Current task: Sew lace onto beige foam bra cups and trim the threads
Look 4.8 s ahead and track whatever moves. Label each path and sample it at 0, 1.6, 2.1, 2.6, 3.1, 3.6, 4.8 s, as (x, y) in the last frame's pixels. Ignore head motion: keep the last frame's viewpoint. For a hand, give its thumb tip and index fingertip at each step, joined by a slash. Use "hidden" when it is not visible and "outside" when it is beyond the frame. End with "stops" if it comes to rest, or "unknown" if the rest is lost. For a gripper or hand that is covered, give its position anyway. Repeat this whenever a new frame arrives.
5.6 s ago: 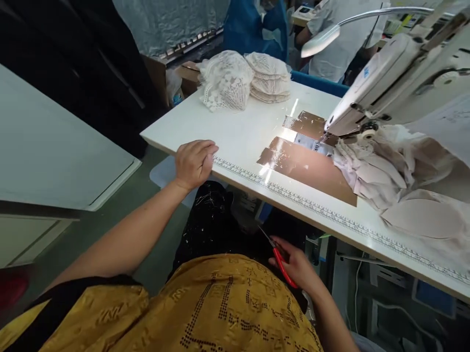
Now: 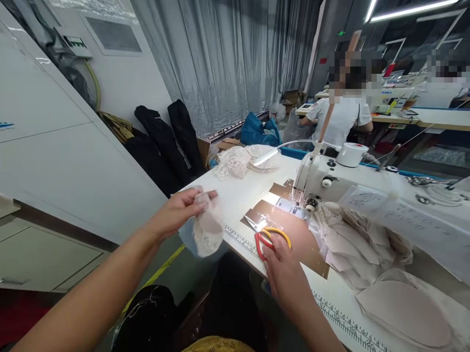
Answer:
red and yellow scissors: (266, 236) hidden hidden (273, 240) (275, 252) (290, 269) (221, 276)
beige foam bra cup with lace: (205, 231) (231, 222) (231, 222) (231, 222) (231, 236) (228, 239) (193, 262)
beige foam bra cup with lace: hidden (251, 199) (251, 199) (251, 199) (251, 199) (253, 206) (238, 236)
left hand: (212, 205)/(214, 200) (227, 140)/(231, 142) (239, 149)/(241, 143) (232, 160)/(233, 157) (242, 215)/(234, 218) (242, 210)/(243, 220) (206, 235)/(208, 246)

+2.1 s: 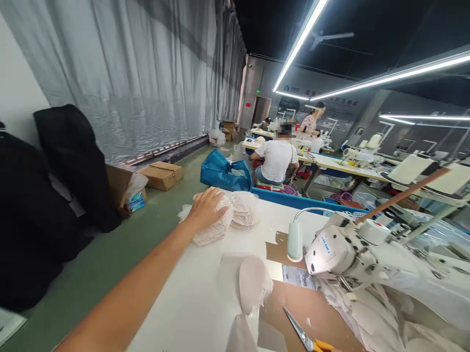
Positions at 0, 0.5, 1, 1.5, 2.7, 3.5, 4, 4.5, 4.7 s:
beige foam bra cup with lace: (242, 336) (242, 336) outside outside outside outside outside outside outside
beige foam bra cup with lace: (253, 282) (253, 282) (253, 282) (265, 298) outside outside outside outside outside
left hand: (224, 207)/(223, 197) (231, 236)/(225, 226) (274, 340)/outside (289, 346)/outside outside outside outside outside outside

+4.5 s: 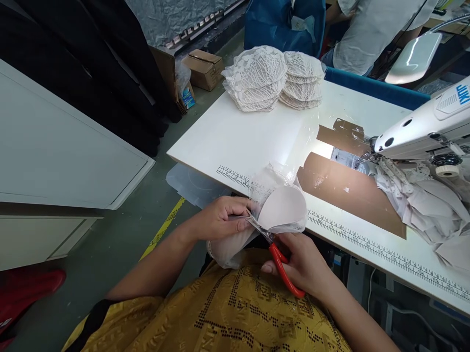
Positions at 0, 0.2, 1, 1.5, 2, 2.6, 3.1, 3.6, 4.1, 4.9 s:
red and yellow scissors: (278, 255) (277, 256) (284, 255) (299, 259) (304, 261) (300, 255) (317, 258) (341, 278) (324, 275) (320, 272)
beige foam bra cup with lace: (230, 244) (230, 245) (248, 235) (251, 242) (251, 242) (250, 244) (269, 234) (282, 249) (278, 258) (278, 256)
beige foam bra cup with lace: (281, 206) (281, 206) (288, 208) (291, 204) (292, 205) (290, 202) (294, 202) hidden hidden hidden
left hand: (255, 224)/(259, 232) (256, 225)/(258, 233) (267, 227)/(268, 230) (284, 226)/(281, 232) (291, 226)/(291, 229) (286, 225)/(281, 231) (294, 229)/(303, 230) (312, 241)/(313, 245) (305, 247)/(315, 255) (303, 245)/(313, 252)
right hand: (262, 264)/(266, 242) (262, 266)/(260, 234) (266, 266)/(272, 225) (281, 268)/(283, 225) (285, 270)/(283, 227) (287, 251)/(284, 234) (301, 256)/(294, 248) (323, 278)/(313, 253) (306, 278)/(305, 251) (305, 269)/(305, 255)

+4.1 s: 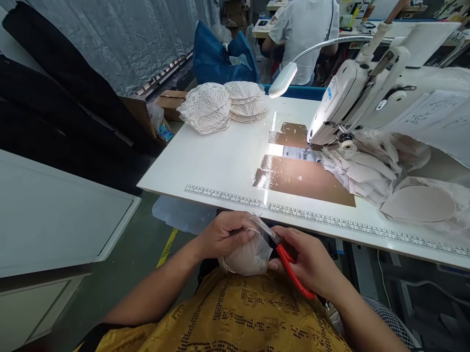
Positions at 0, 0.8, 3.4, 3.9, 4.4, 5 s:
red and yellow scissors: (284, 257) (282, 256) outside (455, 245) (469, 248) (458, 228)
smooth beige cup with sheer mesh edging: (420, 203) (420, 203) (420, 203) (420, 203) (420, 203) (432, 188)
right hand: (269, 264)/(268, 241) (269, 257)/(269, 244) outside outside outside outside

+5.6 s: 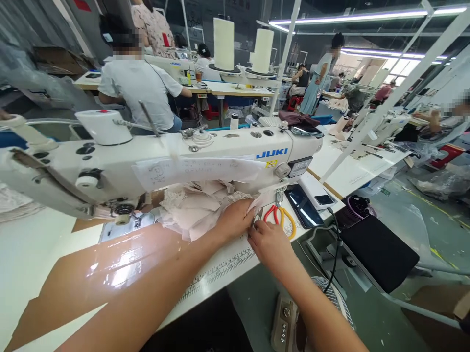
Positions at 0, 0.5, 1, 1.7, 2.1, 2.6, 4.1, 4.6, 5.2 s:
dark metal thread snips: (256, 220) (259, 250) (199, 279) (155, 275) hidden hidden (202, 257) stops
smooth beige cup with sheer mesh edging: (247, 203) (247, 220) (232, 224) stops
left hand: (255, 208)/(257, 209) (249, 265)/(251, 229) outside outside outside outside unknown
right hand: (251, 237)/(251, 235) (265, 271)/(261, 255) (211, 296)/(199, 276) (147, 267)/(150, 247) (181, 268)/(178, 251) (181, 270)/(180, 254) unknown

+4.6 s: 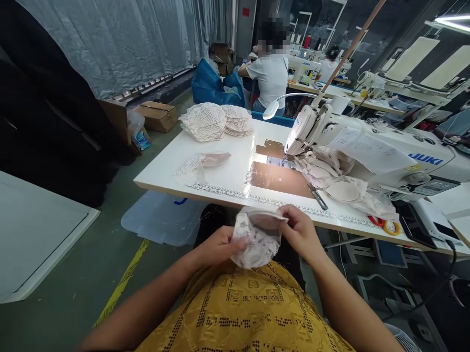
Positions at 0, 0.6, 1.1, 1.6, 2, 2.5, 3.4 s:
beige foam bra cup with lace: (258, 237) (277, 224) (286, 196) (286, 177) (281, 170) (270, 180) (275, 183)
left hand: (250, 240)/(253, 246) (277, 219)/(276, 219) (285, 196)/(284, 198) (269, 179)/(272, 178) (276, 190)/(273, 188) (272, 181)/(272, 182) (277, 174)/(275, 180)
right hand: (277, 224)/(278, 224) (289, 219)/(281, 220) (293, 198)/(289, 199) (301, 177)/(296, 182) (293, 170)/(290, 171) (275, 178)/(277, 183) (280, 177)/(281, 181)

